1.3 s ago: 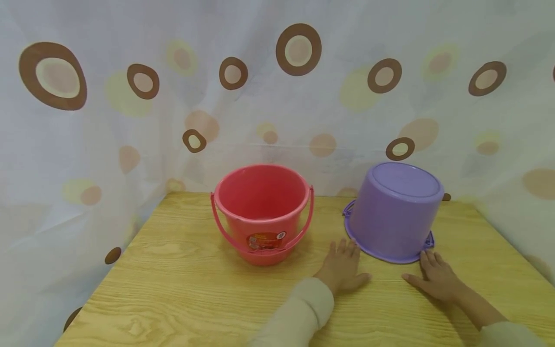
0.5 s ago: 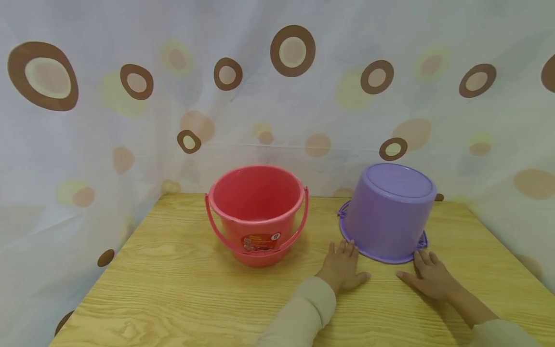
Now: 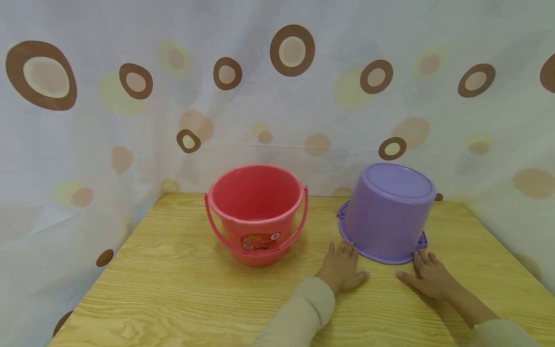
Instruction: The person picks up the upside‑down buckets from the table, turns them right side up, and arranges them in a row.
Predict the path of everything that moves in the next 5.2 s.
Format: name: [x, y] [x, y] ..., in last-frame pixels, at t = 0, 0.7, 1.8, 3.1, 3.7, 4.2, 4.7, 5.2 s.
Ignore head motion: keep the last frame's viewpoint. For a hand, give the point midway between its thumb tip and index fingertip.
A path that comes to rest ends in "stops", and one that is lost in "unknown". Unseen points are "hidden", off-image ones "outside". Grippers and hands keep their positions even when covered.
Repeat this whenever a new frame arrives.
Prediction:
purple plastic bucket: [387, 213] [387, 217] [386, 221] [384, 228] [384, 231] stops
left hand: [366, 258] [368, 264] [366, 270] unknown
right hand: [408, 260] [409, 261] [409, 269] [411, 276] [412, 280] [413, 280] [418, 266] [416, 263]

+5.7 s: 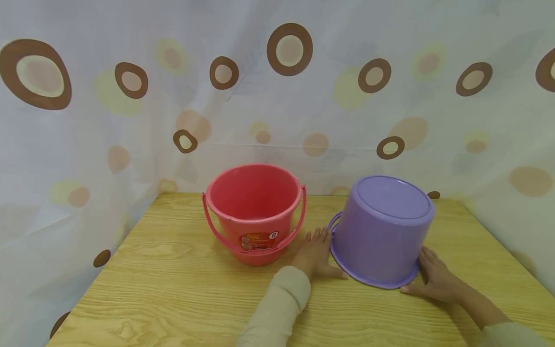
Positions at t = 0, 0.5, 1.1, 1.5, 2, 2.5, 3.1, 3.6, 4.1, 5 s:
purple plastic bucket: [382, 231] [382, 231] [382, 232] [382, 232] [382, 232] [383, 231] [384, 228] [387, 228] [386, 222] [385, 205]
right hand: [409, 259] [408, 258] [408, 261] [409, 263] [409, 264] [408, 265] [413, 263] [415, 269] [417, 265] [424, 245]

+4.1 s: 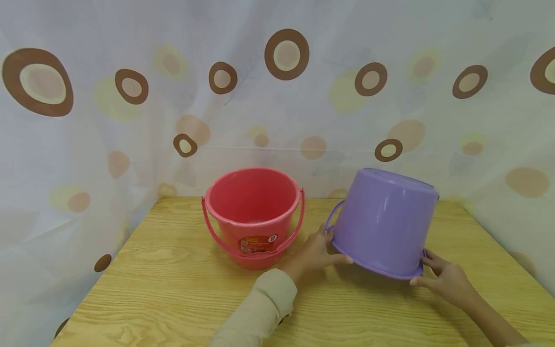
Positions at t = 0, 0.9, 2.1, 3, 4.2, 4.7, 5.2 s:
purple plastic bucket: [385, 224] [383, 207] [385, 203] [391, 211] [388, 216] [380, 216] [376, 216]
left hand: [347, 239] [343, 225] [341, 217] [343, 199] [343, 198] [338, 188] [337, 190]
right hand: [416, 267] [423, 247] [439, 224] [446, 203] [436, 191] [428, 189] [420, 188]

